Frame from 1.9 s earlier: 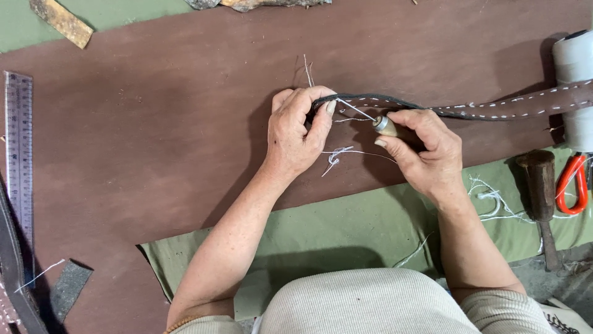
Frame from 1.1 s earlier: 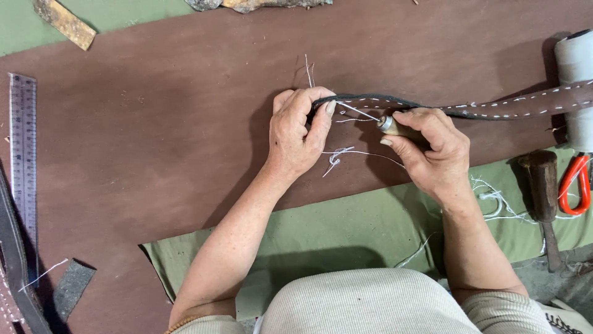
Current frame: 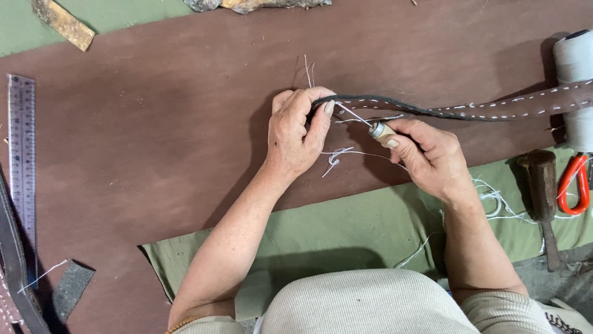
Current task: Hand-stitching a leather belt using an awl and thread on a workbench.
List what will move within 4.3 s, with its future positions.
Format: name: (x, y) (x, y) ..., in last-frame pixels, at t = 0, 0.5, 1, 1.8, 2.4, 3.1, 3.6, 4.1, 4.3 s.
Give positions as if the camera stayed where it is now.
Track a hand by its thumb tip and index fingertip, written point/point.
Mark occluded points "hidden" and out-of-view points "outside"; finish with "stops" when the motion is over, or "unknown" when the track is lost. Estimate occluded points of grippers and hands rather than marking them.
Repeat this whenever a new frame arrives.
right hand: (388, 136)/(383, 129) (393, 142)/(389, 129) (376, 146)/(372, 144) (373, 148)/(383, 130) (369, 141)/(385, 121) (374, 141)/(384, 120) (378, 138)/(388, 121) (377, 136)/(383, 122) (376, 136)/(383, 124)

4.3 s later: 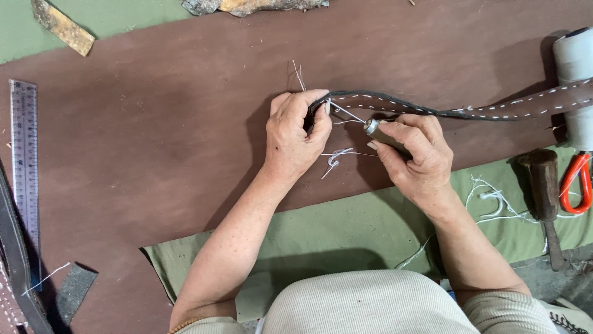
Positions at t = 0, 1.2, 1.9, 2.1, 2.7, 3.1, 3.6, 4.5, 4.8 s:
brown leather belt with white stitching: (456, 113) (454, 112) (454, 109) (453, 108) (453, 107) (453, 109) (452, 110) (450, 107) (447, 104)
awl with light wooden handle: (378, 131) (381, 131) (379, 134) (376, 136) (382, 132) (376, 131) (377, 132) (369, 138) (367, 140)
left hand: (322, 106)/(326, 94) (319, 102)/(324, 95) (319, 101)/(323, 92) (320, 101)/(321, 91) (321, 99)/(322, 90) (322, 104)/(316, 86) (324, 103)/(321, 86) (321, 103)/(321, 97) (319, 105)/(319, 95)
right hand: (375, 137)/(381, 125) (380, 138)/(386, 123) (374, 144)/(379, 120) (370, 146)/(374, 122) (374, 141)/(384, 120) (371, 143)/(380, 120) (370, 142)/(380, 120) (366, 144)/(371, 128) (361, 148)/(370, 130)

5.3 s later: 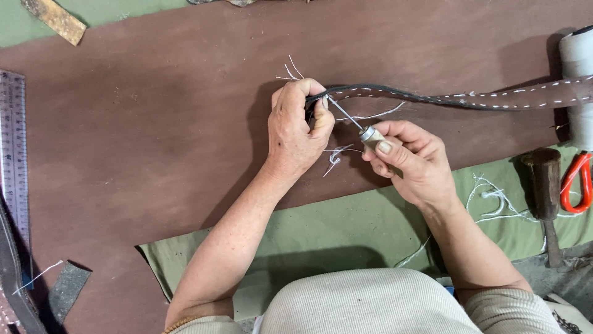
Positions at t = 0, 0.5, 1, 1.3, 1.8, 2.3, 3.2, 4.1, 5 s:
brown leather belt with white stitching: (454, 100) (459, 104) (459, 104) (470, 107) (482, 124) (484, 117) stops
awl with light wooden handle: (372, 138) (381, 140) (401, 142) (406, 143) (405, 191) stops
white stitching thread: (293, 73) (293, 73) (293, 73) (293, 73) (293, 73) (293, 73) (293, 73) (307, 83) (305, 79)
left hand: (319, 103)/(319, 92) (319, 102)/(322, 93) (321, 98)/(322, 89) (320, 96)/(324, 81) (326, 97)/(330, 108) (324, 97)/(325, 111) stops
right hand: (379, 143)/(373, 130) (383, 145)/(376, 131) (401, 152)/(399, 130) (405, 139)/(415, 121) (338, 113)/(340, 100) (343, 107)/(343, 107) (342, 109)/(343, 100) (348, 102)/(342, 99) (346, 100)/(338, 99)

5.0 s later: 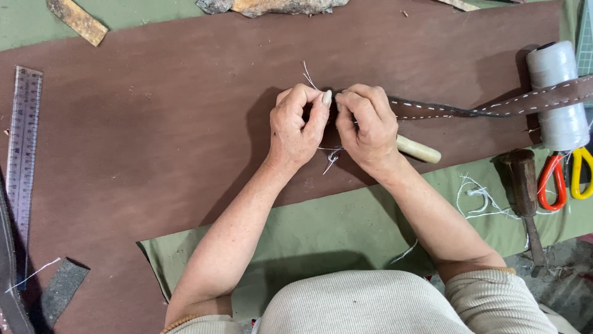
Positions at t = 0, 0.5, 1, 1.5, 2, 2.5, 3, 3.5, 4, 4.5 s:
brown leather belt with white stitching: (463, 112) (463, 110) (464, 111) (462, 112) (461, 111) (460, 114) (462, 122) (420, 115) (470, 121) (466, 121)
white stitching thread: (310, 79) (340, 103) (324, 83) (342, 99) (346, 99) (349, 96) (356, 104) (375, 114) (351, 113) (343, 108)
right hand: (346, 99)/(339, 97) (354, 102)/(350, 103) (344, 101)/(339, 94) (365, 97)/(358, 87) (354, 98)/(352, 101) (359, 98)/(357, 91) (373, 102)/(367, 104) (448, 129)/(441, 117) (362, 123)/(366, 113) (353, 110)/(354, 111)

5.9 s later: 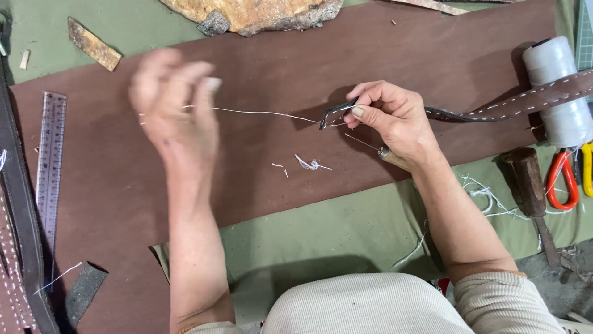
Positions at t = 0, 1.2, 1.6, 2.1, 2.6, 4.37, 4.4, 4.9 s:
brown leather belt with white stitching: (466, 117) (498, 118) (443, 129) (450, 116) (445, 113) (492, 158) (493, 158) (487, 157)
scissors with red and yellow handles: (574, 153) (574, 153) (574, 153) (574, 153) (570, 143) outside outside outside
left hand: (208, 77)/(206, 67) (318, 109)/(321, 104) (306, 104)/(305, 102) (291, 92)/(289, 100) (289, 98)/(288, 102) (270, 107)/(270, 113) (269, 109)/(269, 114) (278, 116)/(277, 118)
right hand: (354, 111)/(358, 110) (359, 102)/(363, 98) (457, 160)/(460, 153) (575, 226)/(572, 224) (557, 182)/(567, 176) outside outside outside

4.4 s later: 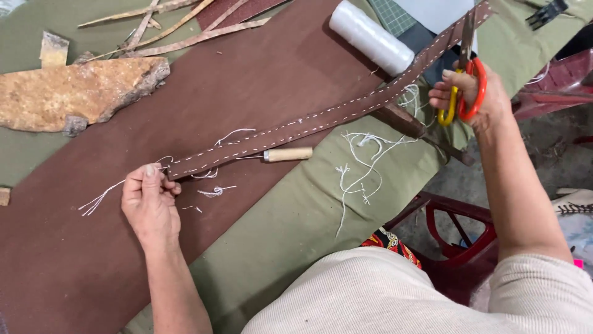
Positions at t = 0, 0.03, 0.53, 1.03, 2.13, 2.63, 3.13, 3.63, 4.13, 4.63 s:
brown leather belt with white stitching: (335, 115) (335, 114) (334, 116) (318, 82) (303, 97) (303, 97) (308, 90) (301, 91) (308, 108) (305, 107)
scissors with red and yellow handles: (464, 70) (461, 67) (440, 65) (377, 87) (246, 198) (282, 188) (284, 185) (224, 202) stops
white stitching thread: (107, 190) (107, 190) (107, 190) (107, 190) (132, 200) (147, 229) (141, 252) stops
left hand: (151, 167)/(154, 172) (151, 169)/(154, 173) (166, 170)/(167, 172) (198, 172)/(201, 172) (180, 213)/(182, 210) (156, 203)/(160, 204) (233, 182)/(217, 180) (231, 191)/(229, 191) (233, 197)/(233, 200) (230, 202)/(238, 207)
right hand: (445, 74)/(454, 66) (441, 71)/(450, 63) (418, 60)/(443, 54) (381, 16)/(378, 19) (288, 181)/(271, 201) (315, 209)/(302, 180) (325, 197)/(304, 179) (255, 175)/(246, 152) (257, 184)/(258, 180) (242, 177)/(237, 175)

